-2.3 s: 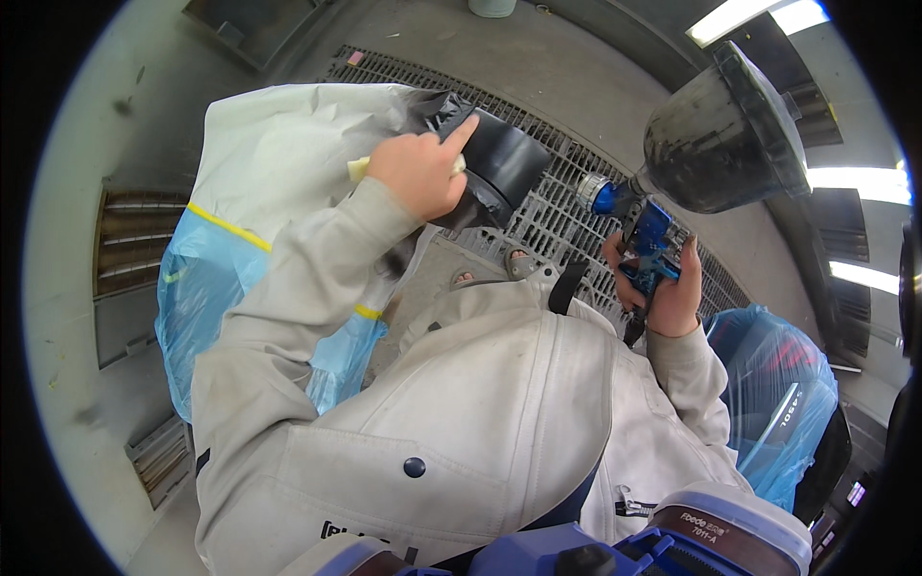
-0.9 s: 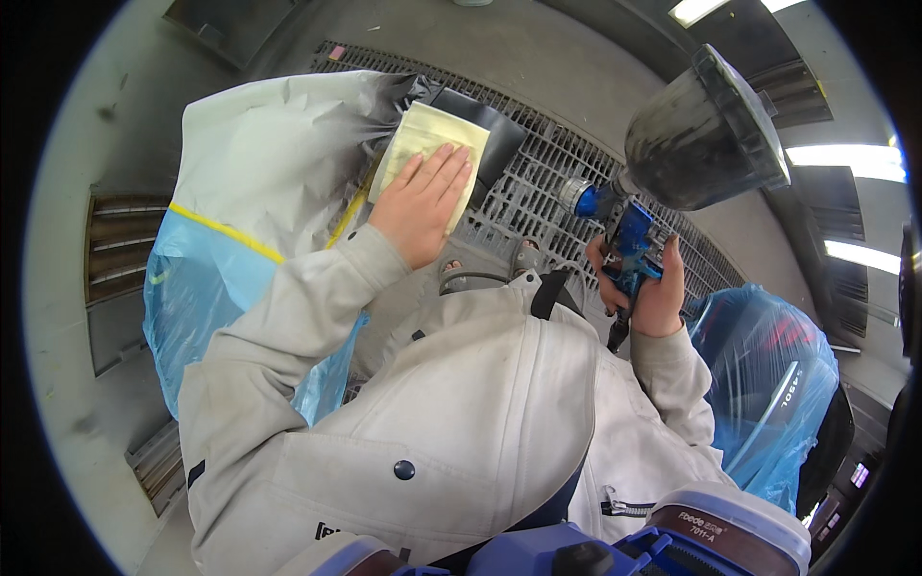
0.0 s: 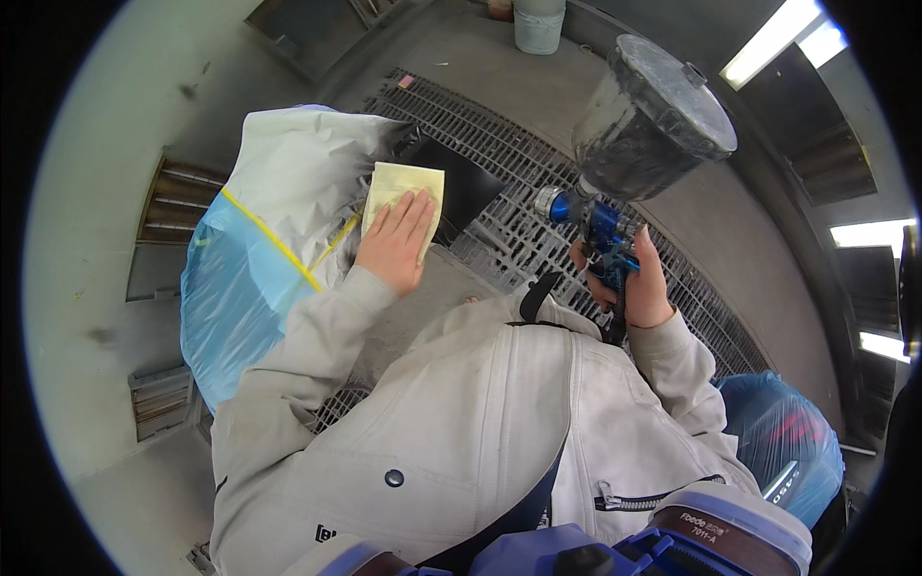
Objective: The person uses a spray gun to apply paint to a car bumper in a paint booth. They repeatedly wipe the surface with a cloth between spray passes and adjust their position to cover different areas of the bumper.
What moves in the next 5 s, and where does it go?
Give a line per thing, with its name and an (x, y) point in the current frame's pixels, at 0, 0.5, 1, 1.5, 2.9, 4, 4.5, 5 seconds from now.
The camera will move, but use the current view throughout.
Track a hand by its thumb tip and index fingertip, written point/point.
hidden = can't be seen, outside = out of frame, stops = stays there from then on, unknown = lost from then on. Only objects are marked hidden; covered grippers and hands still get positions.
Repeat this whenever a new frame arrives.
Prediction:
blue spray gun with paint cup: (602, 216) (603, 225) (618, 176) (611, 93) (617, 3) (579, 54) (567, 109) (602, 143)
yellow wiping cloth: (403, 194) (412, 182) (537, 280) (612, 309) (502, 337) (484, 390) (479, 392) (467, 395)
black air hose: (615, 331) (624, 333) (644, 314) (644, 355) (611, 357) (613, 343) (615, 364) (594, 369)
left hand: (416, 250)/(426, 202) (446, 218)/(438, 177) (539, 271)/(555, 256) (641, 265)/(654, 257) (520, 348)/(514, 339) (493, 389)/(490, 384) (487, 392)/(483, 385) (478, 391)/(475, 391)
right hand: (645, 223)/(582, 243) (644, 227)/(586, 253) (661, 174)/(605, 205) (688, 86)/(633, 163) outside/(653, 106) (640, 16)/(596, 103) (647, 62)/(609, 189) (683, 129)/(613, 205)

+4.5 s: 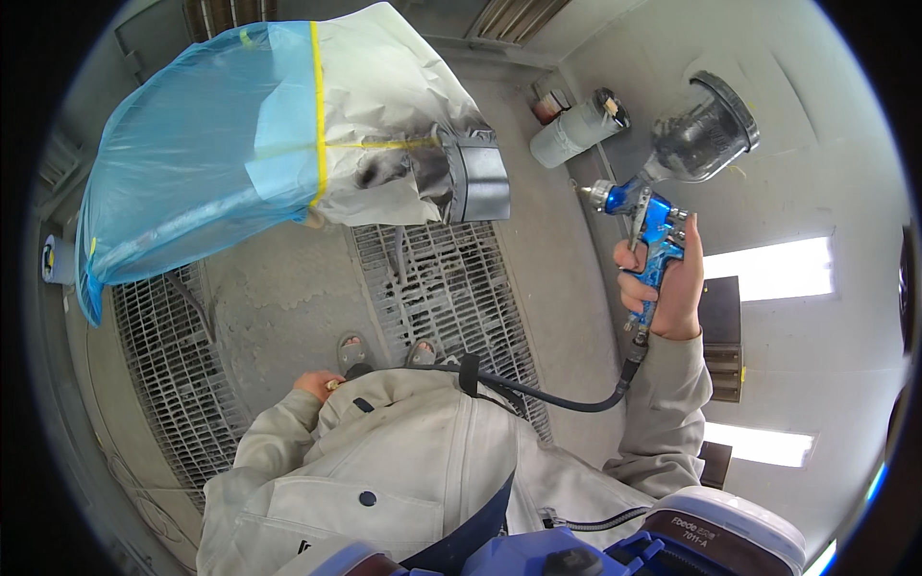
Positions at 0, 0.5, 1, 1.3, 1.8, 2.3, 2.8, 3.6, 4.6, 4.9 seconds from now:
blue spray gun with paint cup: (651, 206) (657, 231) (668, 260) (636, 291) (654, 308) (626, 330) (620, 322) (605, 309) (630, 263) (621, 260)
yellow wiping cloth: (333, 386) (323, 381) (316, 380) (312, 385) (309, 382) (311, 387) (310, 388) (299, 399) (316, 414) (307, 397)
black air hose: (533, 393) (514, 391) (510, 395) (514, 421) (503, 412) (508, 423) (507, 417) (502, 392) (525, 374) (513, 348)
left hand: (343, 390)/(340, 381) (338, 383)/(331, 382) (330, 383)/(326, 380) (323, 389)/(321, 382) (319, 387)/(317, 382) (317, 393)/(318, 388) (320, 395)/(318, 389) (311, 402)/(309, 396) (327, 415)/(321, 406) (314, 392)/(309, 387)
right hand: (697, 215)/(646, 253) (697, 247)/(640, 263) (699, 279)/(643, 290) (681, 310)/(610, 323) (682, 337)/(623, 334) (662, 353)/(597, 352) (655, 341)/(594, 353) (626, 329)/(578, 332) (654, 279)/(618, 291) (647, 276)/(608, 289)

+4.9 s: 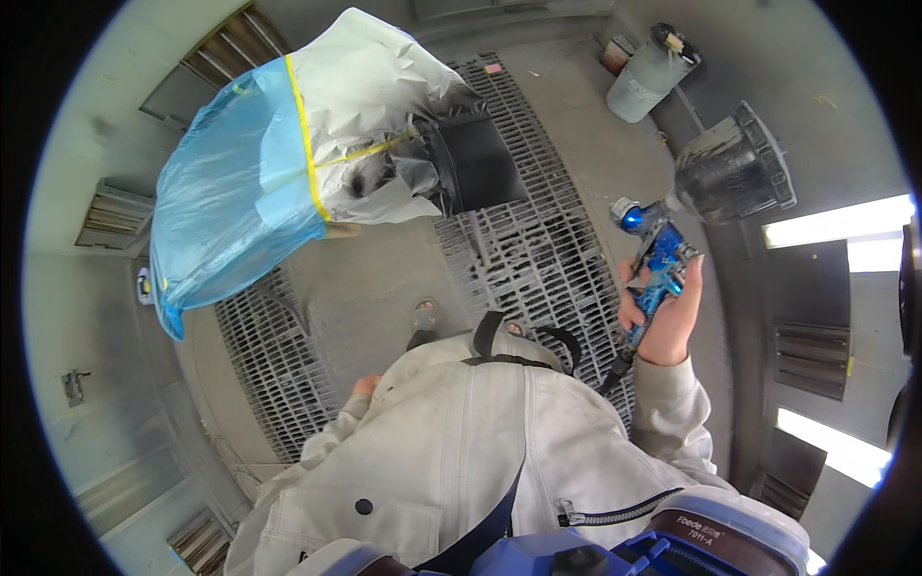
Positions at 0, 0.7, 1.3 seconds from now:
blue spray gun with paint cup: (663, 233) (556, 170) (545, 179)
yellow wiping cloth: (378, 383) (365, 348) (366, 343)
black air hose: (565, 340) (514, 381) (507, 371)
left hand: (386, 379)/(384, 374) (380, 350)/(378, 350) (373, 345)/(375, 341)
right hand: (701, 254)/(647, 275) (603, 181)/(539, 219) (588, 192)/(524, 222)

